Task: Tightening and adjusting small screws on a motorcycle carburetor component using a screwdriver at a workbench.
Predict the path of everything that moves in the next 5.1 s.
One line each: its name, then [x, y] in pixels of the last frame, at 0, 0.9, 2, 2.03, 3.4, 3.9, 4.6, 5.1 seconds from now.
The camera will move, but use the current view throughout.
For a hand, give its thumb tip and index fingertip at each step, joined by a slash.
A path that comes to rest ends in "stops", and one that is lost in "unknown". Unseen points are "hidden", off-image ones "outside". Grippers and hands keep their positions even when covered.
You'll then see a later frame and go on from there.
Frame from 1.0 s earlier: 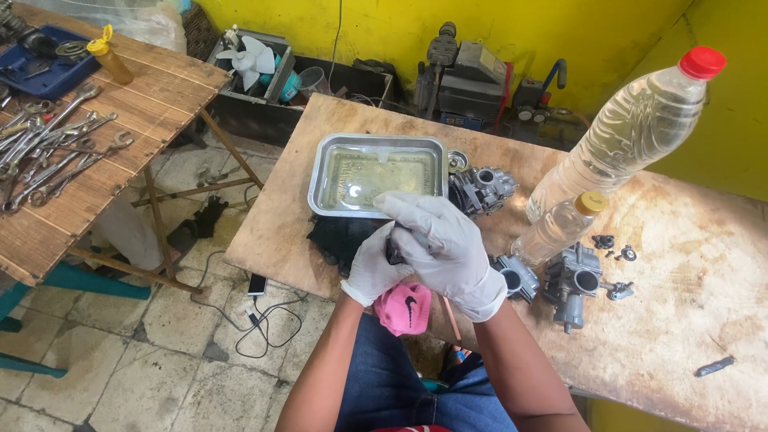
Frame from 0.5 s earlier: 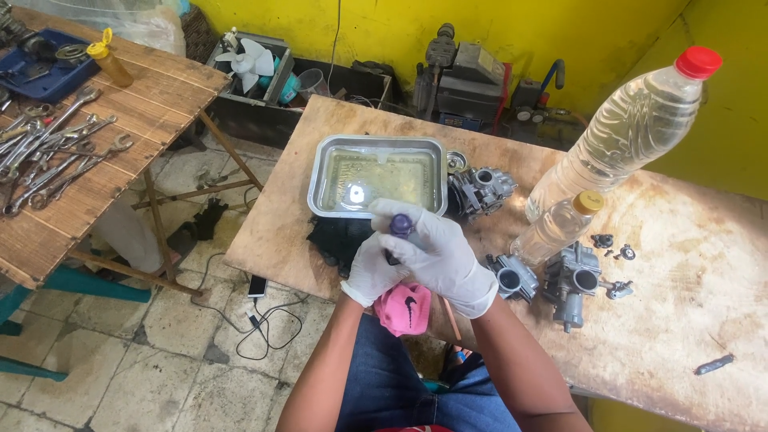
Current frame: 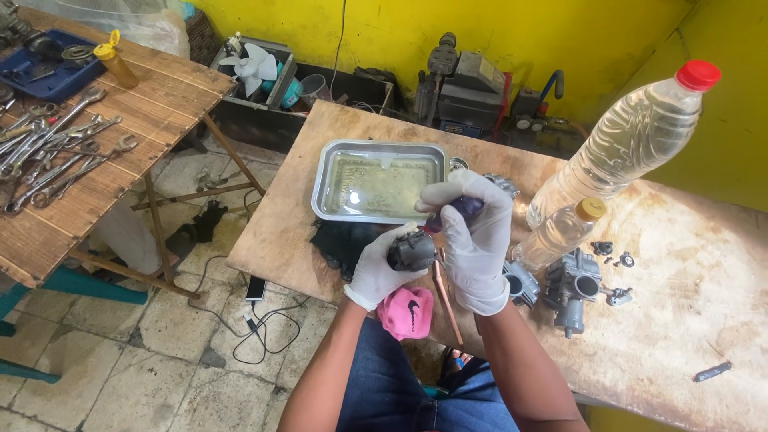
purple-handled screwdriver: [451, 215] [457, 237] [429, 236] [428, 237] [401, 207] [399, 210] [404, 207] [406, 201]
left hand: [429, 272]/[414, 227] [433, 274]/[419, 232] [432, 272]/[419, 233] [431, 272]/[419, 233] [418, 269]/[405, 241] stops
right hand: [445, 205]/[462, 171] [462, 227]/[482, 210] [422, 238]/[426, 192] [418, 236]/[422, 195] [393, 203]/[384, 168] [384, 211]/[379, 175] [386, 203]/[384, 169] [399, 197]/[389, 157]

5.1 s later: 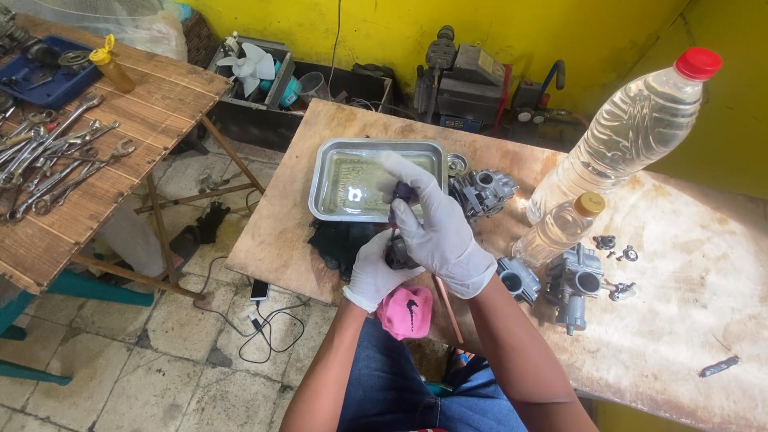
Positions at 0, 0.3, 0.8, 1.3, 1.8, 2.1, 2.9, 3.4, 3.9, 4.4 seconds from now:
dark cylindrical carburetor part: [400, 254] [400, 253] [401, 254] [411, 251] [418, 259] [420, 261] [420, 260] [420, 262] [418, 261] [406, 249]
purple-handled screwdriver: [400, 202] [395, 207] [393, 207] [445, 202] [488, 234] [488, 242] [478, 244] [462, 245] [451, 246] [421, 218]
left hand: [421, 267]/[404, 242] [420, 266]/[404, 242] [420, 266]/[403, 241] [430, 271]/[414, 224] [429, 274]/[423, 231] [432, 272]/[425, 231] [431, 271]/[425, 232] [430, 275]/[424, 234] [431, 278]/[421, 236] [421, 267]/[406, 220]
right hand: [392, 197]/[381, 157] [393, 200]/[374, 164] [384, 201]/[371, 169] [452, 192]/[465, 153] [503, 226]/[517, 203] [507, 234]/[524, 214] [498, 241]/[488, 213] [510, 224]/[479, 249] [488, 220]/[464, 257] [448, 163]/[428, 208]

